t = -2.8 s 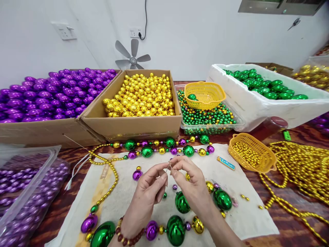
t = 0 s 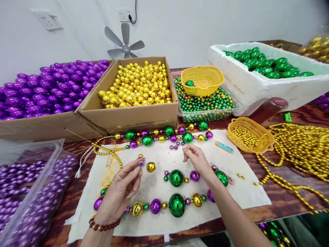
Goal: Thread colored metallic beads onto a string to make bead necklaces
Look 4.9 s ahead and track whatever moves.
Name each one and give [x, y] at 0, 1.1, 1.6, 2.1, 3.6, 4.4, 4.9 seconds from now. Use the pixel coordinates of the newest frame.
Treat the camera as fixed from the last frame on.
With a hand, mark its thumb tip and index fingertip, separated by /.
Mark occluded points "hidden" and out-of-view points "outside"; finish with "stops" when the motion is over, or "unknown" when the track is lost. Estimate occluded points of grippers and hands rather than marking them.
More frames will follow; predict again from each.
long thin beading needle: hidden hidden [148, 128] [149, 127] [146, 168] [149, 156] [157, 154]
small green bead: [166, 178] [166, 178] [166, 178] [166, 178] [124, 158] [158, 163] [162, 159]
medium purple bead: [141, 163] [141, 163] [141, 163] [141, 163] [141, 163] [137, 163] [130, 160]
medium gold bead: [151, 167] [162, 166] [168, 167] stops
left hand: [139, 170]/[142, 160] [149, 172]/[151, 169] [166, 168]/[167, 158] [162, 172]/[166, 167] [122, 158]/[124, 155] [141, 161]/[136, 161] [131, 160]/[132, 152]
right hand: [184, 149]/[186, 155] [162, 156]/[160, 159] [163, 146]/[161, 147] [165, 146]/[164, 147] [164, 175]/[159, 179] [163, 165]/[160, 169] [166, 162]/[164, 165]

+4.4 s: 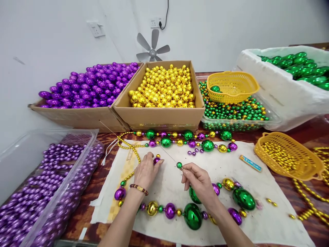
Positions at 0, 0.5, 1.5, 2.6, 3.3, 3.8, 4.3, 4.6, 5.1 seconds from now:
long thin beading needle: [171, 156] [179, 157] [166, 168] [174, 150] [167, 161] [168, 162] [168, 155] [169, 153] [170, 160]
small green bead: [179, 165] [184, 162] [175, 178] [184, 164] [180, 174] [180, 174] [178, 166] [183, 167] [181, 169]
medium purple bead: [156, 161] [154, 157] [147, 148] [178, 156] [173, 167] [173, 167] [172, 158] [176, 160] [174, 164]
small gold bead: [158, 156] hidden hidden [159, 153] [153, 149] [154, 149] [166, 151] [171, 153] [167, 158]
left hand: [161, 160]/[155, 159] [155, 157]/[155, 150] [144, 149]/[147, 145] [162, 159]/[162, 157] [152, 148]/[154, 144] [153, 148]/[155, 143] [165, 150]/[168, 146] [170, 153]/[172, 149] [166, 156]/[170, 152]
right hand: [184, 169]/[181, 173] [188, 167]/[186, 169] [182, 184]/[178, 188] [188, 169]/[186, 172] [187, 178]/[184, 183] [187, 178]/[184, 183] [184, 173]/[180, 173] [186, 171]/[184, 174] [185, 173]/[184, 176]

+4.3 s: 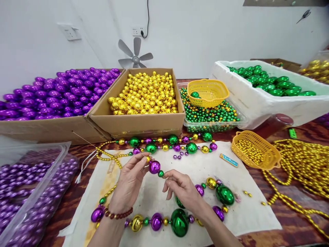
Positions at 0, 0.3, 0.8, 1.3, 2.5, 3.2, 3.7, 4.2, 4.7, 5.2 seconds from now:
long thin beading needle: [151, 163] [152, 161] [153, 169] [153, 169] [147, 172] [147, 172] [148, 172] [148, 170] [145, 165] [146, 169]
medium purple bead: [154, 167] [159, 168] [157, 172] [158, 173] [152, 175] [152, 175] [153, 174] [154, 172] [151, 167] [152, 170]
small gold bead: [148, 160] [153, 161] [150, 167] [150, 167] [144, 170] [144, 170] [145, 170] [145, 169] [141, 165] [143, 168]
left hand: [147, 159]/[150, 154] [152, 161]/[154, 156] [148, 165]/[153, 161] [149, 165]/[154, 162] [143, 169]/[148, 164] [143, 169]/[147, 165] [143, 169]/[147, 165] [143, 168]/[147, 164] [140, 166]/[143, 160] [139, 167]/[144, 162]
right hand: [168, 180]/[164, 180] [171, 178]/[168, 181] [170, 180]/[168, 183] [170, 180]/[169, 183] [165, 182]/[164, 184] [165, 180]/[163, 183] [165, 180]/[164, 182] [165, 176]/[166, 177] [164, 170]/[164, 171] [164, 174]/[165, 175]

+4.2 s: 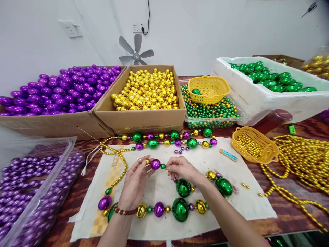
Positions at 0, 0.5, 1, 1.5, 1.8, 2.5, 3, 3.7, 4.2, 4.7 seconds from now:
long thin beading needle: [151, 163] [148, 158] [149, 161] [148, 164] [141, 162] [147, 162] [141, 137] [163, 128] [167, 126] [178, 126]
small green bead: [163, 166] [161, 160] [162, 164] [161, 166] [160, 167] hidden hidden [163, 176] [155, 176] [154, 179]
medium purple bead: [156, 164] [153, 159] [154, 162] [154, 165] [153, 165] [161, 176] [163, 171] [157, 174] [148, 175] [148, 176]
small gold bead: [148, 161] [144, 157] [145, 160] [145, 162] [145, 163] [158, 171] hidden hidden [144, 171] hidden
medium gold bead: hidden [173, 175] [173, 175] [173, 175] [173, 175] [173, 175] [173, 175] [169, 179] [162, 178] [161, 180]
partly strung green, purple and gold necklace: [184, 188] [184, 188] [184, 188] [184, 188] [184, 188] [184, 188] [184, 188] [187, 187] [179, 180] [178, 182]
left hand: [146, 160]/[149, 157] [143, 158]/[146, 153] [143, 159]/[147, 155] [141, 161]/[142, 159] [139, 161]/[141, 159] [146, 159]/[149, 154] [160, 168]/[163, 164] [157, 169]/[159, 170] [141, 168]/[144, 170] [141, 168]/[143, 171]
right hand: [167, 168]/[167, 169] [165, 163]/[165, 163] [166, 166]/[166, 167] [165, 168]/[165, 169] [166, 169]/[163, 170] [154, 166]/[151, 169] [151, 154]/[152, 161] [172, 149]/[168, 150] [167, 143]/[164, 146] [174, 142]/[170, 144]

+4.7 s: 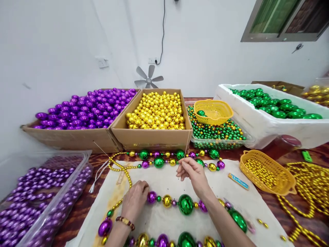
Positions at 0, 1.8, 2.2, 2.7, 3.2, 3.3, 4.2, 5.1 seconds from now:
long thin beading needle: [187, 145] [164, 173] [168, 171] [163, 178] [155, 182] [154, 182] [154, 183] [153, 179]
large green bead: hidden [212, 112] [159, 130] [139, 169] [137, 161] [136, 161] [126, 165] [135, 160]
left hand: [147, 187]/[149, 191] [214, 98]/[213, 109] [160, 132]/[162, 123] [135, 164]/[139, 162] [130, 158]/[135, 154] [130, 158]/[135, 154] [119, 159]/[129, 153] [126, 155]/[133, 153]
right hand: [182, 162]/[179, 164] [175, 181]/[169, 182] [177, 179]/[172, 182] [171, 186]/[168, 190] [166, 194]/[165, 201] [166, 194]/[164, 201] [169, 195]/[166, 201] [165, 193]/[162, 196]

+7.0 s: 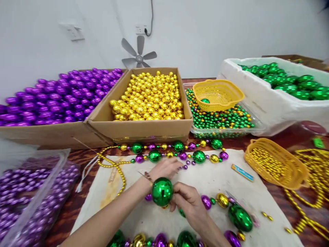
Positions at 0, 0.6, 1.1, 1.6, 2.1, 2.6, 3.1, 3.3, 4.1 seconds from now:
long thin beading needle: [147, 178] [156, 163] [148, 172] [147, 172] [141, 168] [145, 168] [162, 147] [164, 145] [156, 159]
large green bead: [162, 191] [165, 176] [157, 182] [157, 181] [153, 180] [154, 186] [159, 184] [155, 185] [160, 187]
small purple bead: hidden hidden [128, 162] [131, 162] [147, 172] [153, 177] [161, 184] [165, 187] hidden
left hand: [180, 171]/[184, 168] [149, 159]/[152, 157] [126, 161]/[130, 158] [128, 162]/[133, 154] [139, 164]/[143, 163] [144, 167]/[147, 160] [122, 117]/[121, 115] [125, 104]/[119, 110] [132, 145]/[138, 138]
right hand: [172, 195]/[170, 203] [173, 184]/[173, 191] [167, 187]/[168, 195] [168, 186]/[168, 194] [166, 178]/[163, 182] [155, 175]/[153, 182] [165, 167]/[163, 175] [169, 167]/[165, 177] [169, 178]/[164, 181]

